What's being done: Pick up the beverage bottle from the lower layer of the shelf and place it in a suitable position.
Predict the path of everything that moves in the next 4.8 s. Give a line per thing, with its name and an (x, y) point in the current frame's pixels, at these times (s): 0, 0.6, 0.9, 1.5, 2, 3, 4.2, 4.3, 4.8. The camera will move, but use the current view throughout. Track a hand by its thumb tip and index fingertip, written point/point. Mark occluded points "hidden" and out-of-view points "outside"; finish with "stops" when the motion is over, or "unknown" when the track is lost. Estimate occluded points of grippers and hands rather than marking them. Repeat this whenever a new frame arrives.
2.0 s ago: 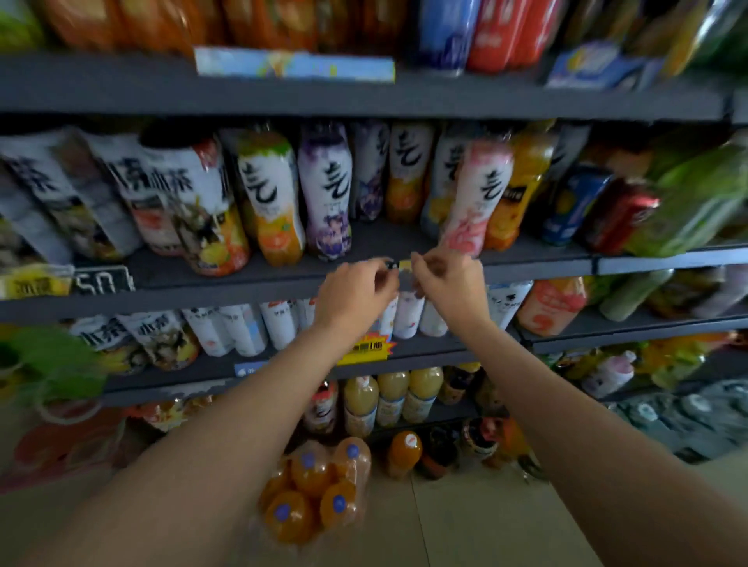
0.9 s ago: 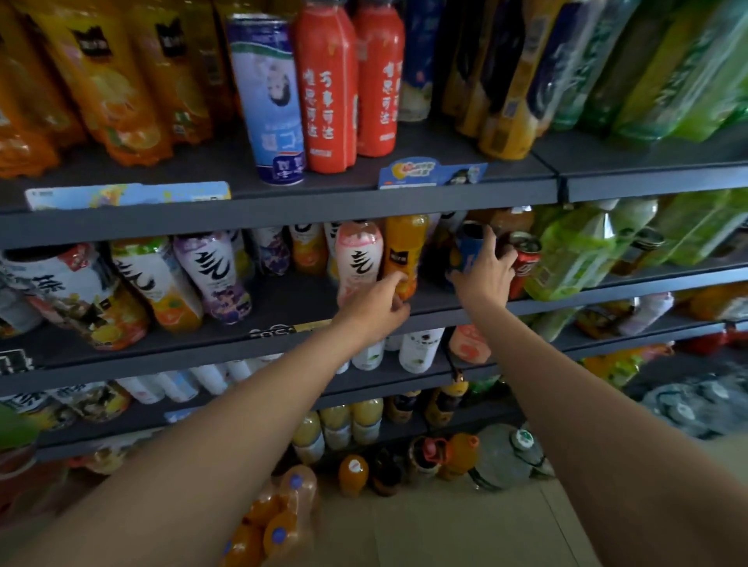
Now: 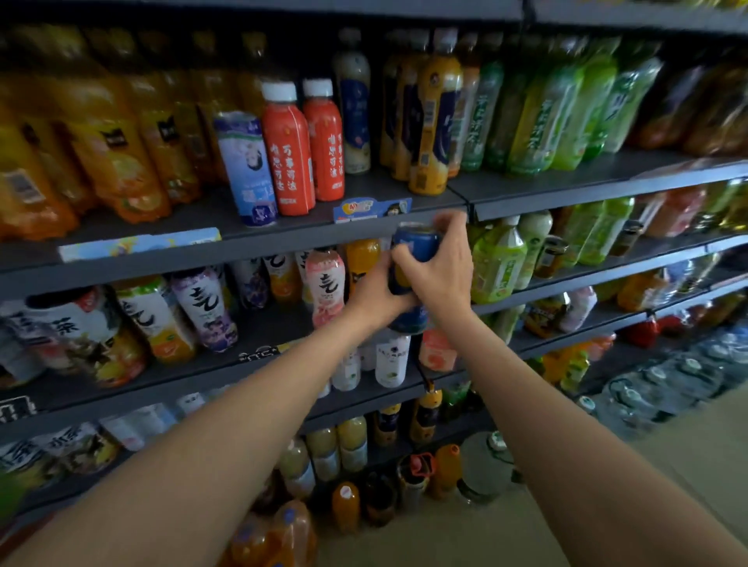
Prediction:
blue can with yellow lemon picture: (414, 275) outside outside outside outside hidden outside stops
dark sparkling drink bottle with white label: hidden hidden hidden outside outside outside (137, 236) (189, 276) (266, 290)
left hand: (421, 295)/(407, 250) outside outside outside outside outside (150, 271)/(159, 211) (203, 310)/(204, 264) (231, 326)/(222, 303)
right hand: (398, 244)/(428, 222) outside outside outside outside outside outside/(91, 104) (140, 256)/(187, 235) (242, 306)/(272, 278)

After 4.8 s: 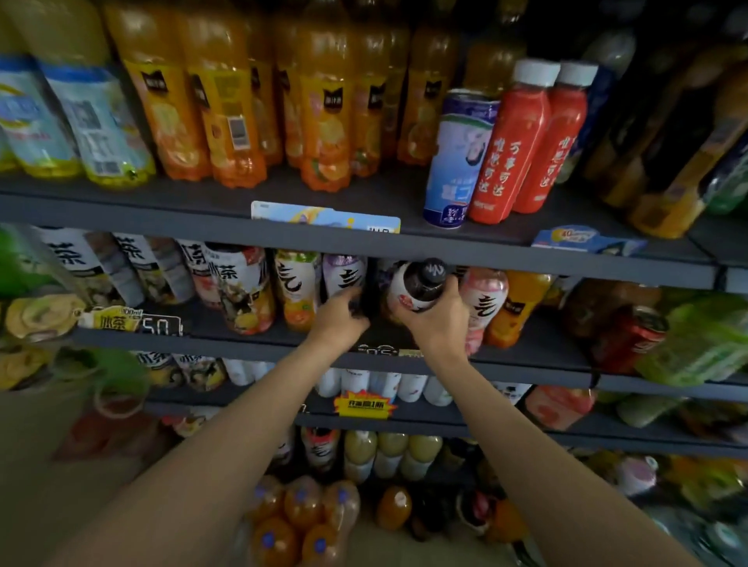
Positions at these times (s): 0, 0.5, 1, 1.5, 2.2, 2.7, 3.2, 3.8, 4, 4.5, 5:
dark sparkling drink bottle with white label: (414, 290) (392, 292) stops
pink sparkling water bottle: (482, 304) (482, 304) (476, 307) (450, 303) (425, 310) stops
orange juice bottle with yellow cap: (518, 307) (518, 307) (518, 307) (518, 307) (513, 303) (573, 362) (525, 109) (286, 105) (285, 109) (268, 75) (271, 113)
left hand: (368, 318)/(362, 288) (370, 332)/(372, 289) (376, 337)/(384, 314) (415, 340)/(423, 295) (468, 341)/(476, 324) (598, 388)/(563, 319) (602, 115)/(525, 51) (196, 128)/(184, 82) (210, 144)/(204, 96) (268, 123)/(277, 86) (457, 192)/(434, 110)
right hand: (390, 303)/(427, 280) (376, 288)/(410, 271) (443, 331)/(453, 332) (431, 314)/(463, 310) (498, 308)/(530, 297) (568, 410)/(561, 358) (516, 186)/(518, 144) (246, 133)/(297, 98) (244, 122)/(300, 111) (318, 107)/(347, 87) (431, 123)/(461, 92)

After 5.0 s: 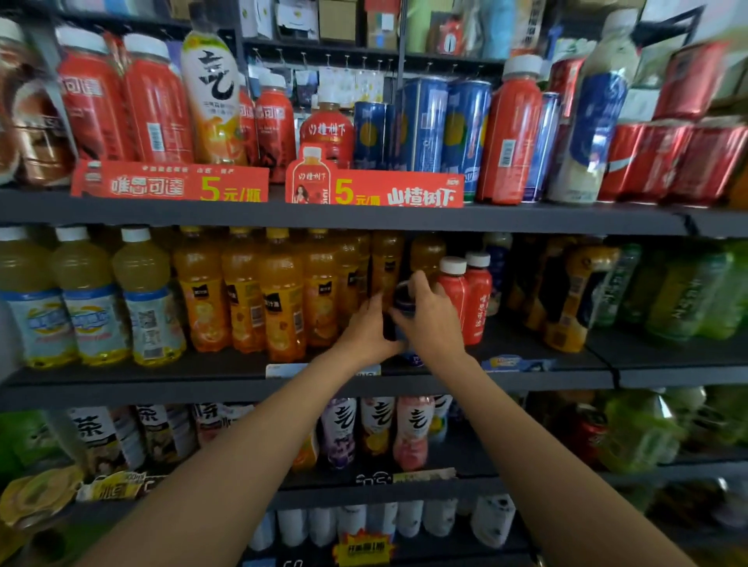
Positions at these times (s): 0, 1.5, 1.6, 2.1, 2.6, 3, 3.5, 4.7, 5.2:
light blue almond milk can: (406, 318) (576, 155) (573, 154) (523, 150) (506, 153) stops
red juice bottle with white cap: (511, 132) (513, 139) (515, 137) (516, 56) (482, 100) (394, 3) (347, 74) (216, 114) (218, 115)
orange sparkling drink bottle with white label: (213, 91) (213, 91) (213, 91) (213, 91) (213, 91) (213, 91) (205, 72) (180, 62) (208, 60)
left hand: (417, 346)/(393, 292) (540, 69)/(498, 79) (538, 68)/(505, 85) outside outside/(498, 5) outside (304, 94)/(309, 105) (136, 21)/(158, 14) (178, 12)/(177, 4)
right hand: (393, 307)/(408, 288) (562, 107)/(597, 86) (554, 120)/(590, 85) (504, 157)/(532, 143) (529, 64)/(544, 66) outside (320, 68)/outside (175, 76)/(214, 50) (192, 12)/(202, 1)

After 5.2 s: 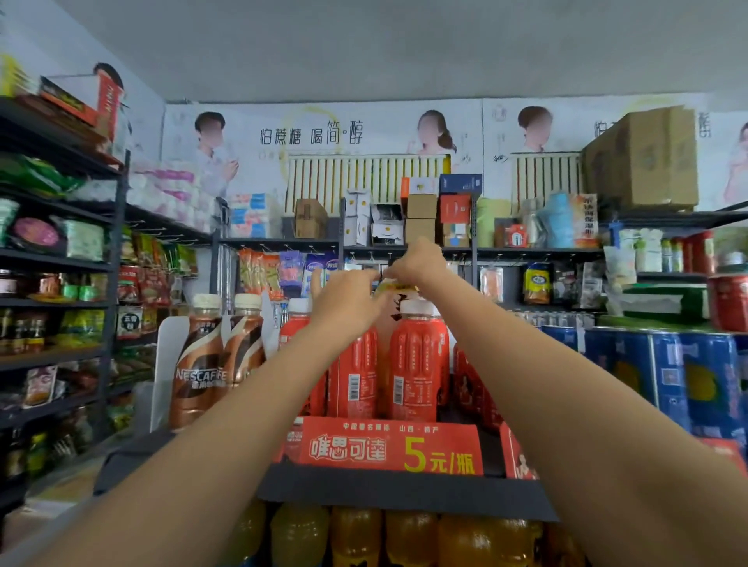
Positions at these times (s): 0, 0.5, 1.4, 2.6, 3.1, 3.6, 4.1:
orange sparkling drink bottle with white label: (395, 306) (439, 188) outside outside outside outside outside
left hand: (388, 280)/(380, 270) (460, 207)/(423, 184) outside/(719, 490) outside outside outside outside
right hand: (386, 272)/(402, 267) (430, 96)/(457, 82) (743, 459)/(712, 442) outside outside outside outside

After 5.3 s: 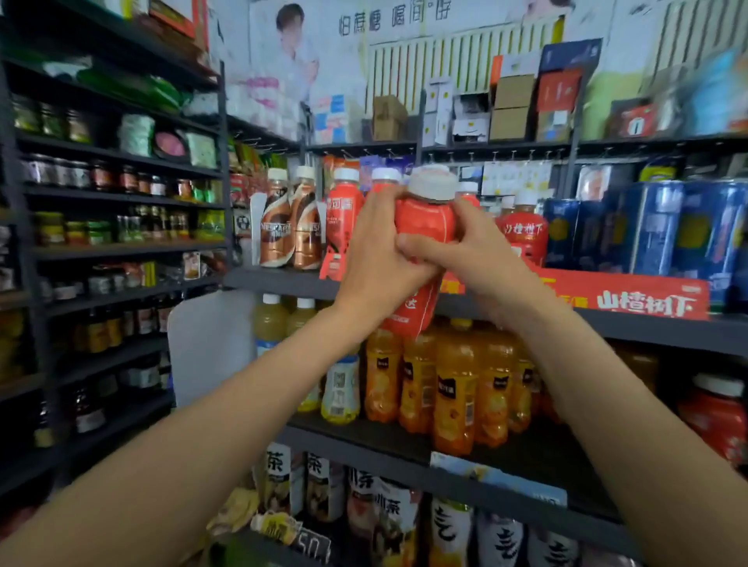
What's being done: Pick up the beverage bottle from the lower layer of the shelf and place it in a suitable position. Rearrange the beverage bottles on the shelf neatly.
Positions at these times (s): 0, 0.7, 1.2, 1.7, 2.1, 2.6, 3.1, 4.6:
red juice bottle with white cap: (418, 251) (479, 190) (461, 216) (424, 221) stops
red juice bottle with white cap: (713, 421) (713, 421) (713, 421) (713, 421) (713, 421) (713, 421) (700, 434) (465, 224)
left hand: (451, 241)/(415, 189) (444, 229)/(452, 158) (431, 226)/(447, 164) (401, 173)/(409, 169) (407, 164)/(421, 141) (574, 388)/(596, 387) (643, 442)/(657, 415) (420, 270)/(423, 230)
right hand: (394, 242)/(410, 201) (453, 166)/(478, 151) (441, 197)/(458, 186) (408, 205)/(425, 195) (424, 194)/(444, 184) (611, 421)/(588, 422) (668, 429)/(721, 419) (440, 219)/(480, 205)

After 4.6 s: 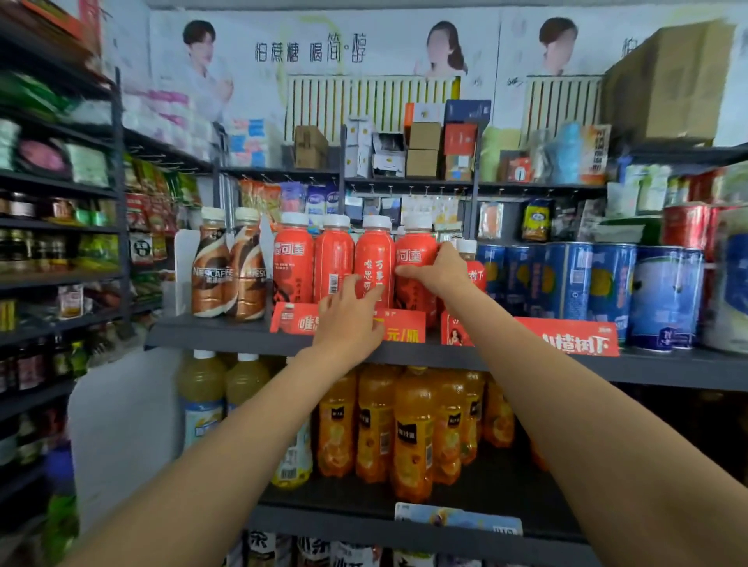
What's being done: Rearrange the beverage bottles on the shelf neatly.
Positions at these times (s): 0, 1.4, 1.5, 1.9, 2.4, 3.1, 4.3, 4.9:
orange juice bottle with yellow cap: (413, 435) (414, 424) (414, 424) (424, 420) (447, 432) hidden hidden hidden
orange juice bottle with yellow cap: (448, 427) (448, 418) (448, 419) (465, 424) (487, 432) hidden hidden hidden
left hand: (378, 316)/(379, 276) (421, 457)/(404, 455) (421, 458)/(403, 455) (439, 453)/(413, 470) (587, 479)/(567, 485) outside outside outside
right hand: (395, 266)/(429, 251) (430, 441)/(460, 415) (430, 444)/(460, 415) (446, 448)/(479, 428) (583, 478)/(577, 465) outside outside outside

